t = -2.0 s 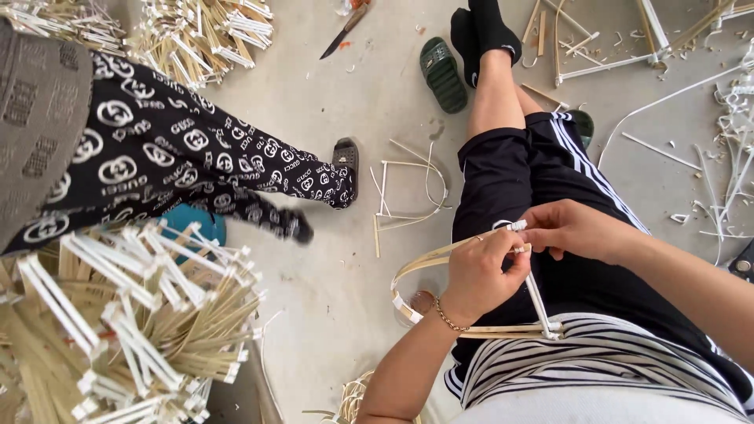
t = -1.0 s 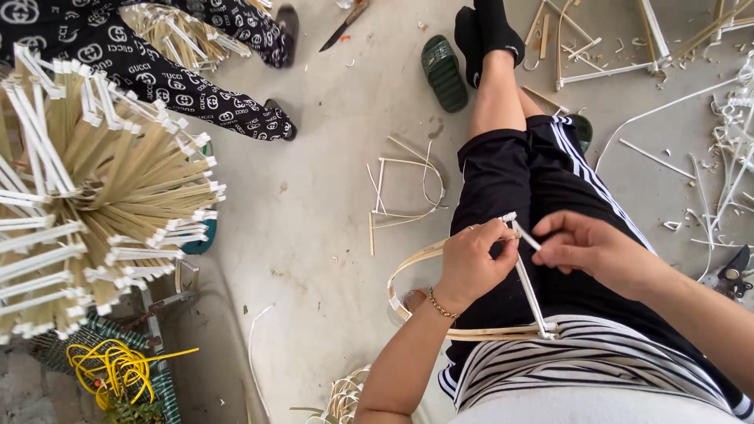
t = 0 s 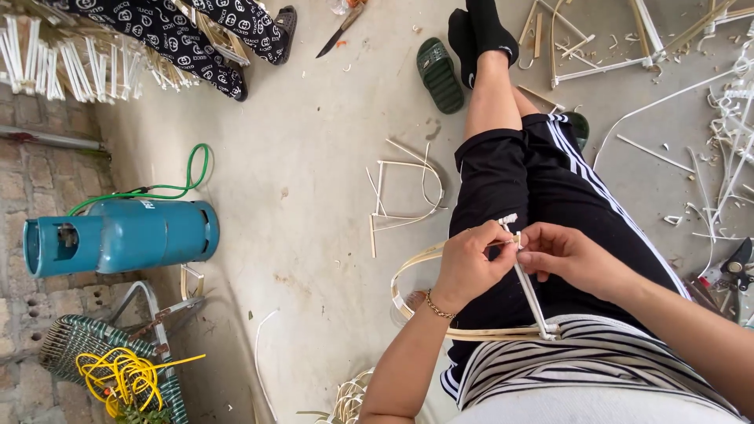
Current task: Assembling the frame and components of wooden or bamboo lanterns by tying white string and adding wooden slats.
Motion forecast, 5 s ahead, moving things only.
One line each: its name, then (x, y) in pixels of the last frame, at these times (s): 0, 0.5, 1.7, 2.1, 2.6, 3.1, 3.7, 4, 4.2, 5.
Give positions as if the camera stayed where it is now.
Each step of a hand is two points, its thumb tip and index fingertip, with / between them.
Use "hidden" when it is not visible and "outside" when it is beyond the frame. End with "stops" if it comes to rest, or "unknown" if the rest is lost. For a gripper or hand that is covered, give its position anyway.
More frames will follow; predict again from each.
arched bamboo frame with white ties: (471, 290) (473, 292) (469, 293) (470, 293) (469, 297) (466, 291) (476, 279) (457, 281) (460, 280) (465, 283)
green-handled scissors: hidden (734, 325) (734, 325) (734, 325) (734, 325) (734, 325) (734, 325) (736, 339) (716, 348) (572, 308)
left hand: (516, 244)/(506, 242) (501, 241)/(507, 236) (509, 246)/(503, 244) (514, 251)/(508, 248) (502, 249)/(508, 239) (499, 253)/(510, 244) (475, 241)/(493, 220) (453, 220)/(459, 192) (446, 208)/(453, 188) (468, 221)/(471, 210)
right hand: (523, 255)/(517, 254) (525, 259)/(524, 248) (516, 253)/(510, 231) (519, 234)/(513, 228) (520, 246)/(513, 232) (516, 257)/(518, 251) outside (708, 357)/(717, 351) (705, 363)/(715, 362) (568, 269)/(543, 304)

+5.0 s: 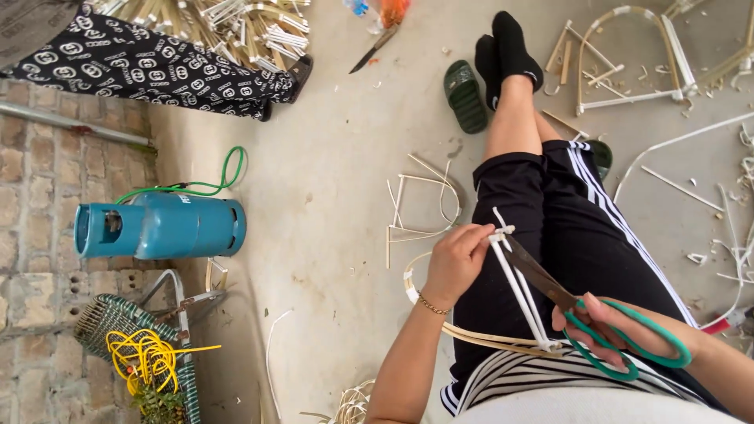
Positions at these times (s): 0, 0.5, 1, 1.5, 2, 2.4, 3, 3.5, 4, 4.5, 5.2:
arched bamboo frame with white ties: (481, 298) (475, 290) (418, 275) (487, 310) (503, 312) (503, 314) (506, 303) stops
green-handled scissors: (583, 312) (676, 227) hidden hidden hidden outside stops
left hand: (486, 238)/(490, 226) (500, 253)/(495, 249) (470, 206)/(474, 215) (470, 267)/(487, 254) (522, 264)/(522, 249) (553, 289)/(552, 275) (553, 281)/(537, 256) (555, 279)/(544, 272) (549, 281)/(541, 271) (542, 266)/(541, 245) (532, 257)/(543, 243)
right hand: (586, 291)/(560, 326) (654, 236)/(652, 235) (669, 287)/(671, 254) (530, 288)/(537, 286) (553, 282)/(533, 291) (564, 297)/(549, 297) (576, 269)/(568, 267) (593, 256)/(595, 253) (564, 266)/(541, 250) (566, 255)/(566, 254) (576, 275)/(574, 264)

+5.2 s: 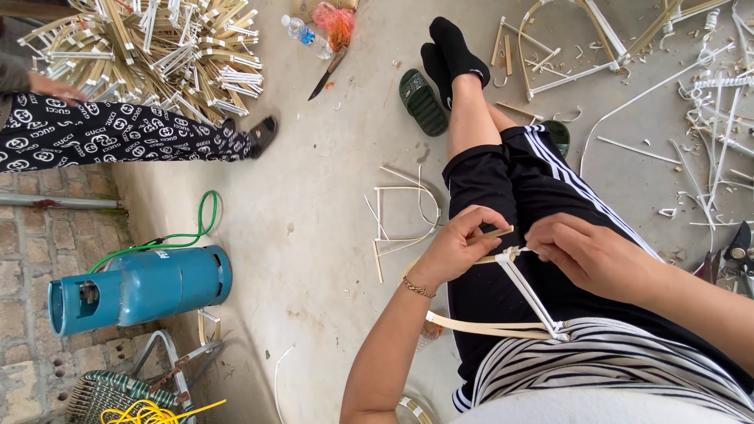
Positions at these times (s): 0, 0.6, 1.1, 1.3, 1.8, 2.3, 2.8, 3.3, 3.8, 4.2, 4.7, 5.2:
left hand: (497, 243)/(504, 229) (497, 247)/(507, 233) (504, 259)/(499, 233) (503, 251)/(496, 227) (508, 259)/(507, 247) (501, 253)/(510, 242) (505, 257)/(515, 246) (501, 256)/(512, 245) (503, 259)/(515, 247) (492, 255)/(512, 243) (498, 264)/(502, 254) (495, 260)/(500, 253)
right hand: (539, 255)/(536, 244) (523, 245)/(525, 249) (547, 211)/(535, 222) (547, 233)/(539, 248) (518, 271)/(511, 268) (520, 270)/(517, 264) (519, 273)/(514, 265) (518, 272)/(514, 263) (518, 274)/(511, 261) (531, 286)/(515, 282) (463, 198)/(463, 226) (472, 235)/(468, 250)

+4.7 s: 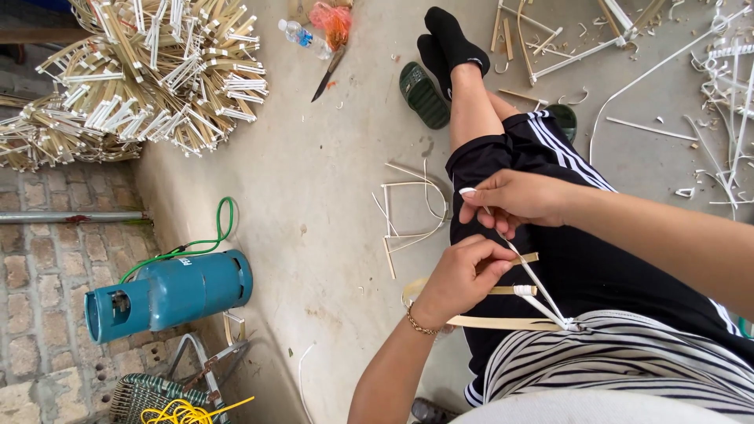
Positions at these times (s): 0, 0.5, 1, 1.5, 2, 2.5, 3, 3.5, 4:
arched bamboo frame with white ties: (487, 294) (486, 294) (485, 298) (490, 295) (490, 295) (484, 293) (484, 292) (483, 295) (469, 293)
left hand: (506, 263)/(510, 253) (503, 260)/(507, 252) (502, 257)/(503, 253) (505, 256)/(511, 250) (510, 259)/(515, 255) (503, 250)/(511, 240) (497, 247)/(504, 238) (504, 257)/(506, 246) (485, 248)/(479, 245)
right hand: (467, 195)/(468, 224) (479, 230)/(476, 246) (542, 246)/(536, 221) (532, 265)/(535, 266) (522, 234)/(520, 222) (534, 236)/(525, 208) (523, 247)/(512, 238) (540, 274)/(519, 259) (532, 284)/(505, 270)

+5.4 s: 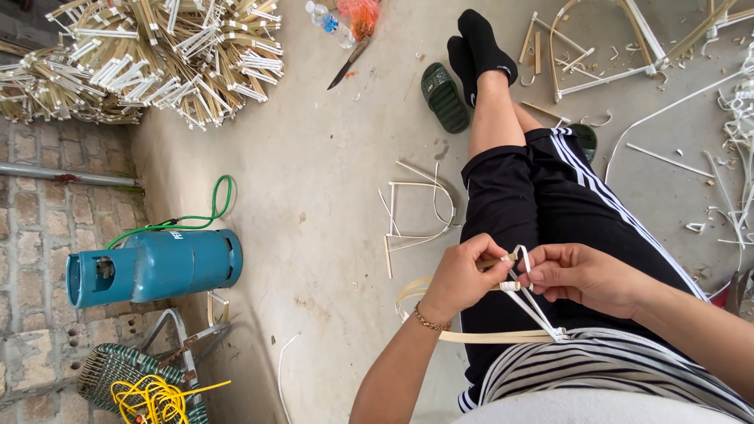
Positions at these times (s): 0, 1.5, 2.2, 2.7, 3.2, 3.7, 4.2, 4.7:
arched bamboo frame with white ties: (481, 302) (479, 302) (482, 301) (480, 302) (478, 305) (473, 300) (475, 302) (457, 305)
green-handled scissors: (736, 294) (736, 294) (736, 294) (736, 294) (736, 294) (736, 294) (736, 294) (729, 311)
left hand: (509, 263)/(500, 259) (508, 259)/(503, 256) (508, 262)/(505, 258) (504, 262)/(509, 255) (508, 283)/(521, 273) (500, 275)/(514, 266) (469, 260)/(473, 223) (444, 220)/(446, 212)
right hand: (534, 265)/(523, 262) (516, 268)/(517, 245) (514, 250)/(511, 247) (522, 256)/(511, 243) (505, 261)/(520, 284) (507, 241)/(516, 259) outside (680, 334)/(717, 331)

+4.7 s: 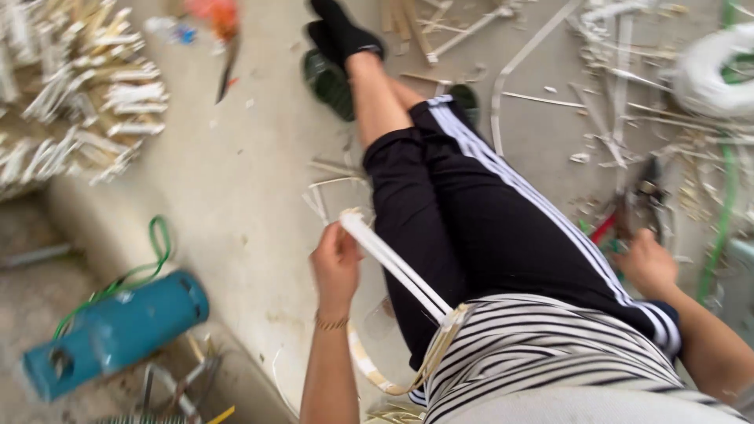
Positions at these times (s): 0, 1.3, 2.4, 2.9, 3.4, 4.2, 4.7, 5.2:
arched bamboo frame with white ties: (389, 309) (356, 293) hidden hidden hidden hidden hidden hidden
green-handled scissors: (628, 233) (523, 184) (663, 239) stops
arched bamboo frame with one white crossbar: (337, 194) (337, 194) (337, 194) (337, 194) (337, 194) (410, 242) (446, 277) (399, 279)
left hand: (354, 230)/(354, 221) (327, 209)/(337, 192) (361, 228)/(357, 216) (399, 243)/(405, 243) (417, 242)/(409, 237) (378, 301)/(393, 293) (430, 237)/(388, 214) (406, 215)/(378, 205)
right hand: (610, 255)/(639, 242) (522, 182)/(533, 169) outside (522, 234)/(540, 235) (560, 243)/(592, 252) (519, 212)/(529, 240) (497, 247)/(483, 245) (510, 116)/(510, 114)

